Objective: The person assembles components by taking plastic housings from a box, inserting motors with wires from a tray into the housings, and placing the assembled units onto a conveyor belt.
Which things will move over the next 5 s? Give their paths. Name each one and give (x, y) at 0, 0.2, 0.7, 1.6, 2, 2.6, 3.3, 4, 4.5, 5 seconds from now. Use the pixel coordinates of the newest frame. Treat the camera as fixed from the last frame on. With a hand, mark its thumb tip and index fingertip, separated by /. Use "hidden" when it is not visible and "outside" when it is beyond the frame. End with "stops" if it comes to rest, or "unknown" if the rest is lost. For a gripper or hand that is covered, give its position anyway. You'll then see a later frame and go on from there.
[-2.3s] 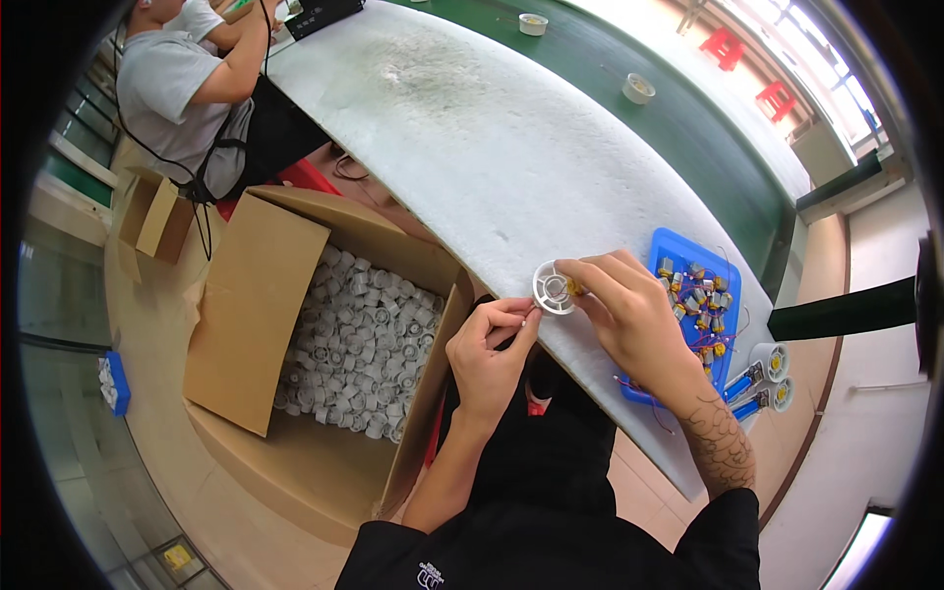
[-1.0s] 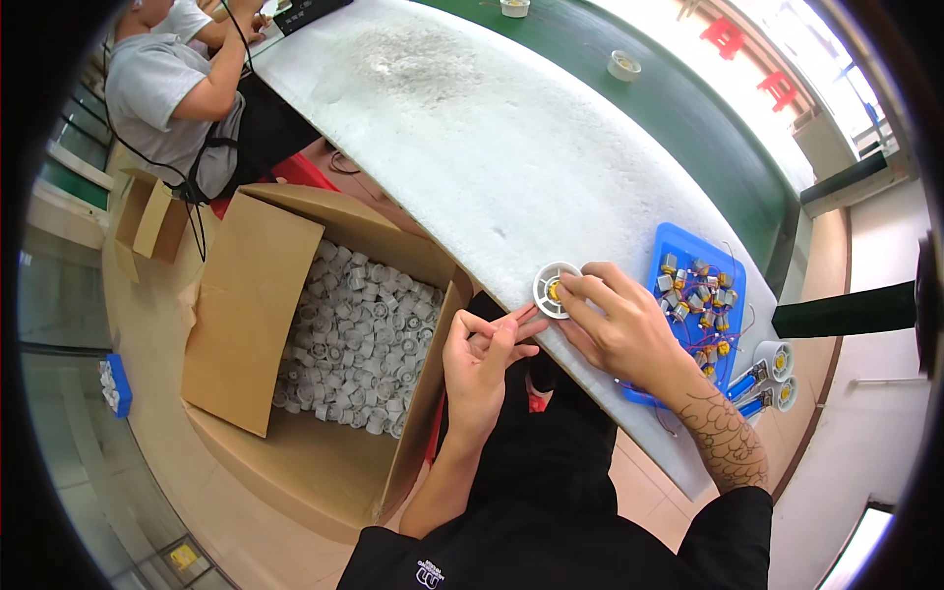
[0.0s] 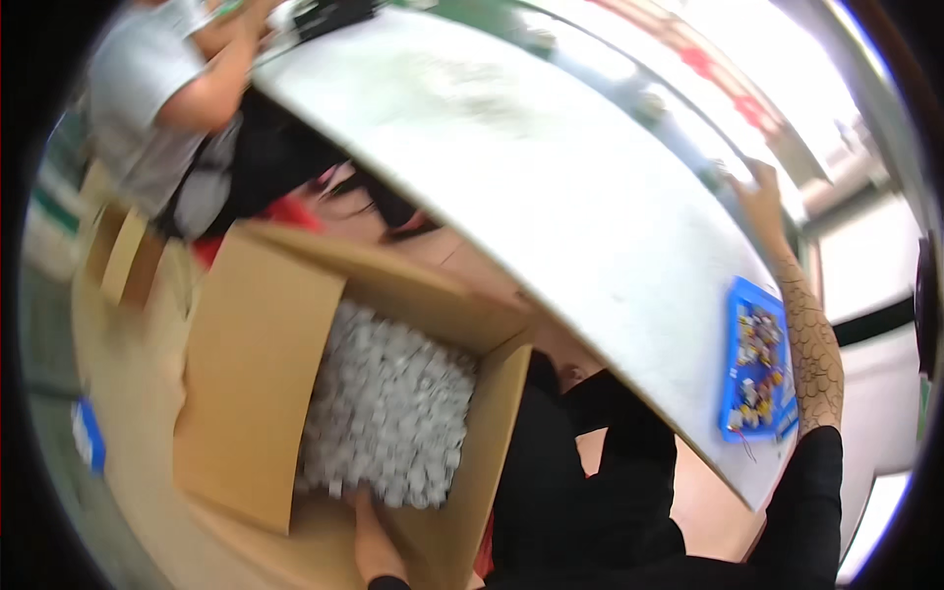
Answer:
small yellow-capped motor with wires: (741, 179) (745, 151) stops
white round plastic housing: hidden hidden hidden (712, 422) (742, 429) (773, 403) (753, 365) (746, 366) (745, 368) (754, 370)
small yellow-capped motor with wires: hidden hidden hidden (897, 396) (860, 425) (822, 395) (765, 358) (750, 366) (753, 364) (741, 373)
left hand: (368, 466)/(353, 469) (365, 467)/(353, 469) (358, 466)/(355, 470) (640, 453)/(649, 381) (666, 446)/(689, 387) (662, 391)/(677, 390) (652, 376)/(640, 373) (655, 385)/(645, 377) (656, 385)/(645, 379) (647, 401)/(637, 408)
right hand: (752, 181)/(761, 168) (792, 287)/(793, 271) (751, 381)/(751, 360) (796, 383)/(812, 374) (772, 434)/(799, 429) (736, 422)/(744, 398) (708, 369)/(711, 347) (707, 368)/(701, 349) (706, 375)/(699, 355) (694, 401)/(695, 371)

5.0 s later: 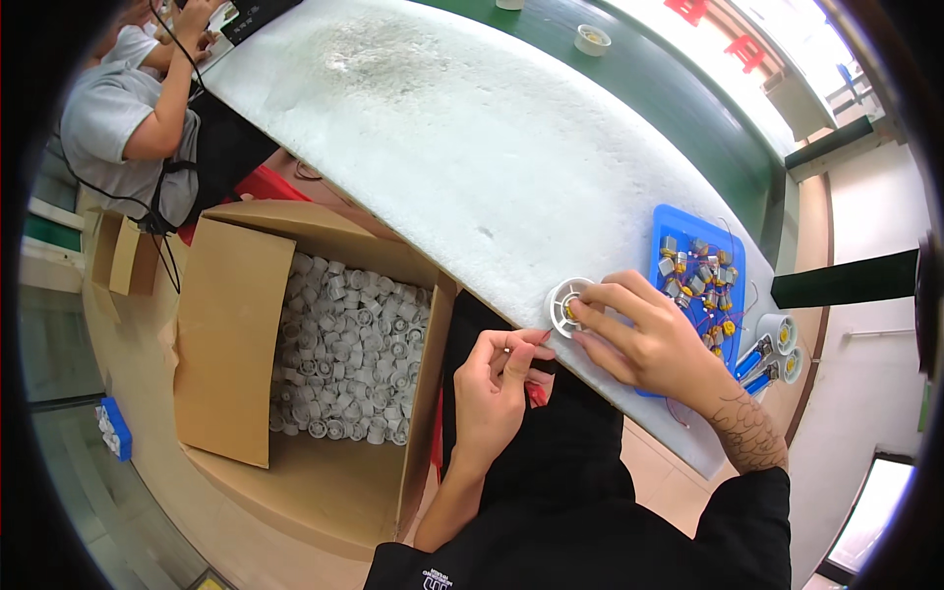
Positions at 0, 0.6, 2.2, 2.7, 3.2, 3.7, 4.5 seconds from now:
white round plastic housing: (575, 307) (574, 318) (660, 74) stops
small yellow-capped motor with wires: (572, 310) (576, 322) (661, 71) stops
white round plastic housing: hidden hidden (361, 408) (464, 314) (534, 299) (491, 312) (472, 357)
small yellow-capped motor with wires: hidden hidden hidden (818, 239) (719, 312) (743, 242) hidden
left hand: (529, 339)/(529, 347) (541, 339)/(548, 341) (369, 403)/(371, 411) (496, 364)/(426, 263) (452, 298)/(544, 257) (432, 322)/(479, 275) (445, 365)/(456, 320)
right hand: (587, 342)/(580, 310) (591, 335)/(586, 303) (695, 229)/(696, 232) (828, 219)/(772, 157) (718, 282)/(667, 264) (745, 221)/(695, 207) (752, 304)/(762, 299)

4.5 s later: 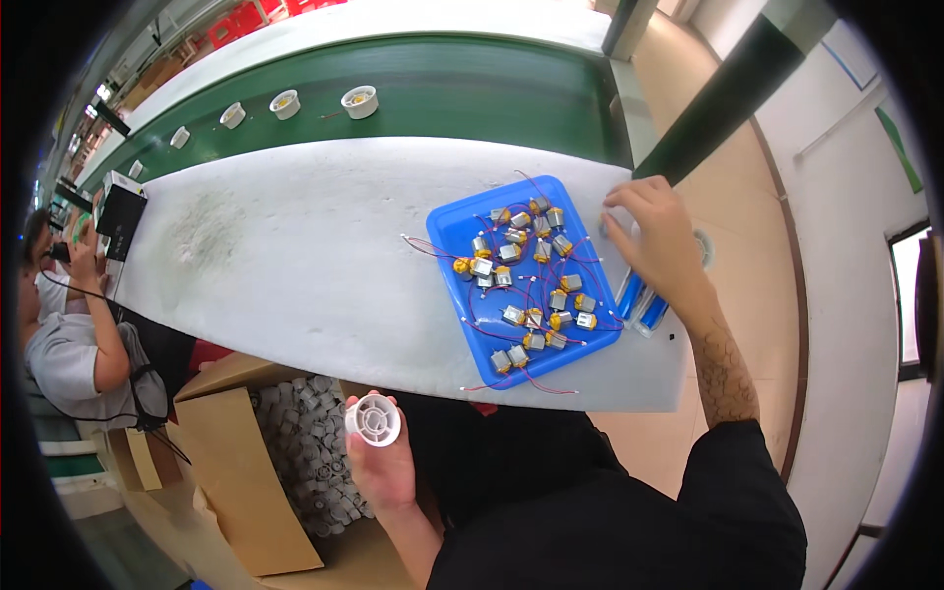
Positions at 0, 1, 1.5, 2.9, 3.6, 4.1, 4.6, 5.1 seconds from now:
white round plastic housing: (373, 420) (396, 412) (473, 392) (378, 344) (375, 346) (378, 351) stops
small yellow-capped motor with wires: hidden hidden (565, 314) (398, 326) (381, 346) stops
left hand: (349, 438)/(351, 398) (363, 432)/(372, 377) (407, 401)/(458, 342) (385, 364)/(377, 344) (399, 371)/(381, 356) (396, 377)/(383, 361) (403, 379)/(386, 362) (400, 384)/(389, 369)
right hand: (612, 220)/(618, 208) (690, 198)/(663, 201) (518, 399)/(516, 378) (395, 352)/(402, 335) (400, 353)/(375, 336) (398, 356)/(376, 343) (398, 347)/(378, 333) (404, 352)/(382, 339)

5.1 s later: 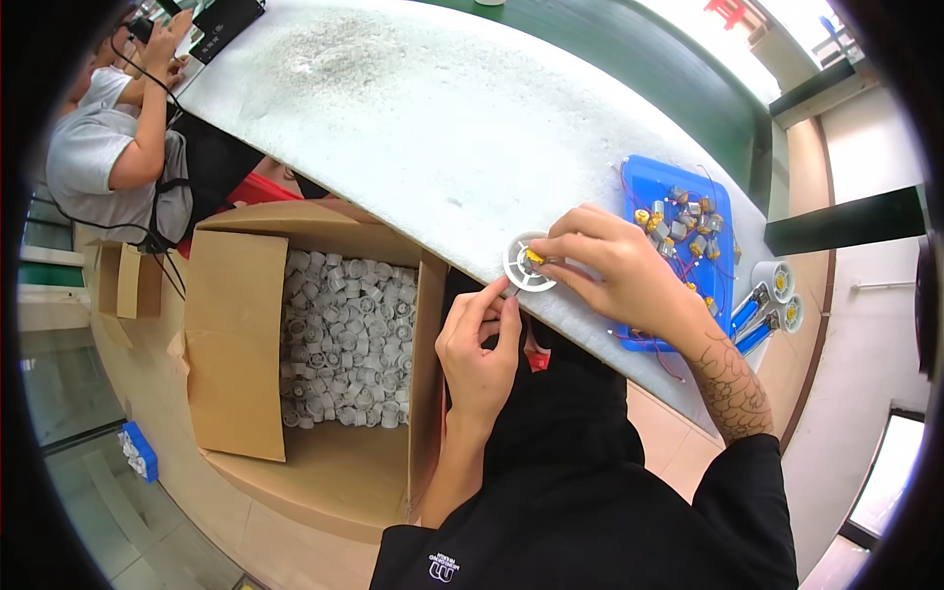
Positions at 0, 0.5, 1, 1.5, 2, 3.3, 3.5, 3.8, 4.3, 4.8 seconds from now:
white round plastic housing: (533, 261) (533, 262) (534, 262) (534, 263) (541, 210) (628, 49) stops
small yellow-capped motor with wires: (534, 255) (533, 261) (534, 262) (534, 265) (542, 211) (629, 45) stops
white round plastic housing: hidden hidden hidden hidden hidden hidden hidden hidden (367, 391) (456, 308)
small yellow-capped motor with wires: hidden hidden hidden hidden hidden (687, 237) (714, 263) (689, 281) (624, 227) (653, 328)
left hand: (511, 303)/(505, 281) (516, 306)/(517, 294) (504, 312)/(509, 308) (505, 316)/(519, 309) (452, 328)/(478, 300) (149, 214)/(145, 216) (337, 364)/(321, 365) (422, 401)/(411, 406) (357, 389)/(359, 387) (401, 331)/(444, 283)
right hand: (552, 271)/(539, 248) (553, 286)/(544, 268) (553, 285)/(541, 264) (553, 294)/(540, 265) (548, 249)/(544, 216) (675, 248)/(690, 235) (684, 267)/(706, 254) (670, 288)/(686, 261) (607, 264)/(593, 240) (586, 340)/(580, 318)

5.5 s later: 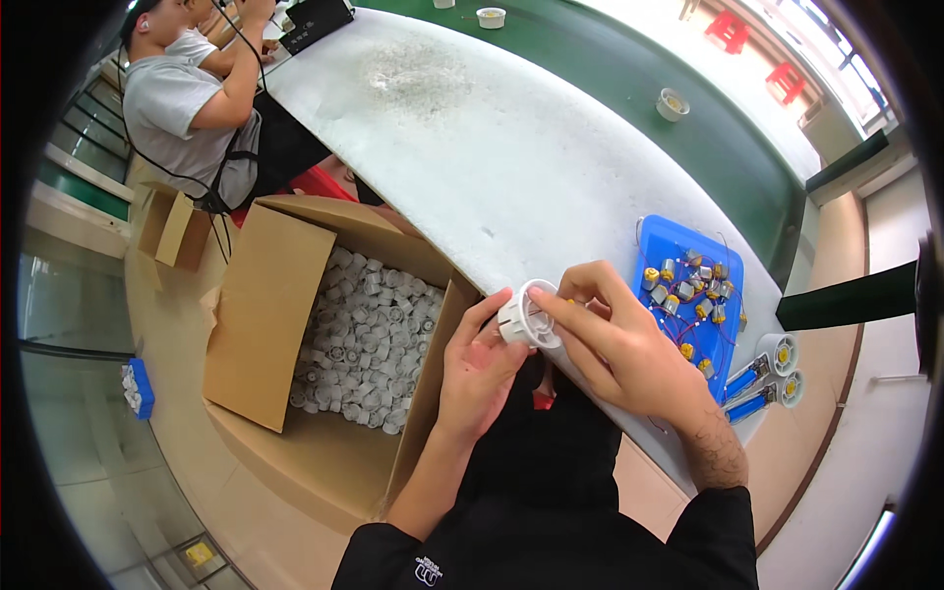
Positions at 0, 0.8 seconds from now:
white round plastic housing: (531, 314) (538, 293)
small yellow-capped motor with wires: (574, 319) (539, 293)
left hand: (519, 345)/(504, 285) (508, 310)/(507, 298)
right hand: (566, 336)/(538, 295) (540, 308)/(539, 291)

